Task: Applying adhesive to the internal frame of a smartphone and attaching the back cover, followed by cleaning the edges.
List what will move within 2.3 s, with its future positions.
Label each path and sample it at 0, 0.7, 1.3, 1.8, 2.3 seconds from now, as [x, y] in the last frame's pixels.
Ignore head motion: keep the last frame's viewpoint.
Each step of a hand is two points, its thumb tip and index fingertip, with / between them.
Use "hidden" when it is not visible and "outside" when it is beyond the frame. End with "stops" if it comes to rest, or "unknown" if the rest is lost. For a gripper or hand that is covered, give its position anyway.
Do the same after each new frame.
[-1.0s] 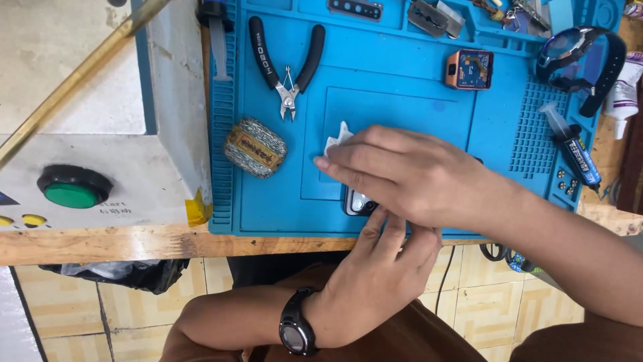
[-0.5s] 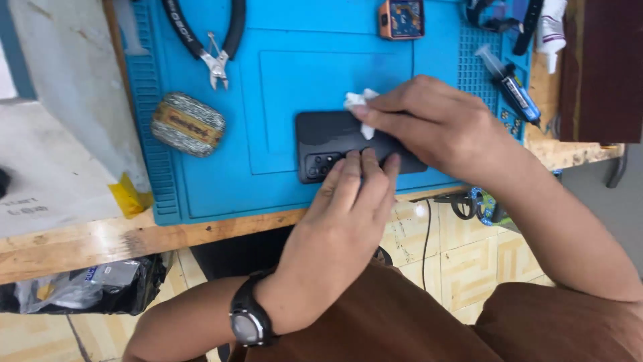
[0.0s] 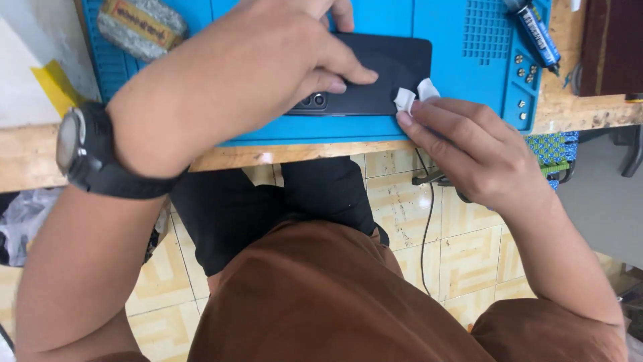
white cleaning tissue: [415, 97] [396, 92] [433, 85] [339, 70] [255, 90]
right hand: [421, 135]/[403, 114] [391, 121]/[384, 114] [434, 122]/[422, 96] [371, 90]/[351, 84] [291, 107]/[263, 87]

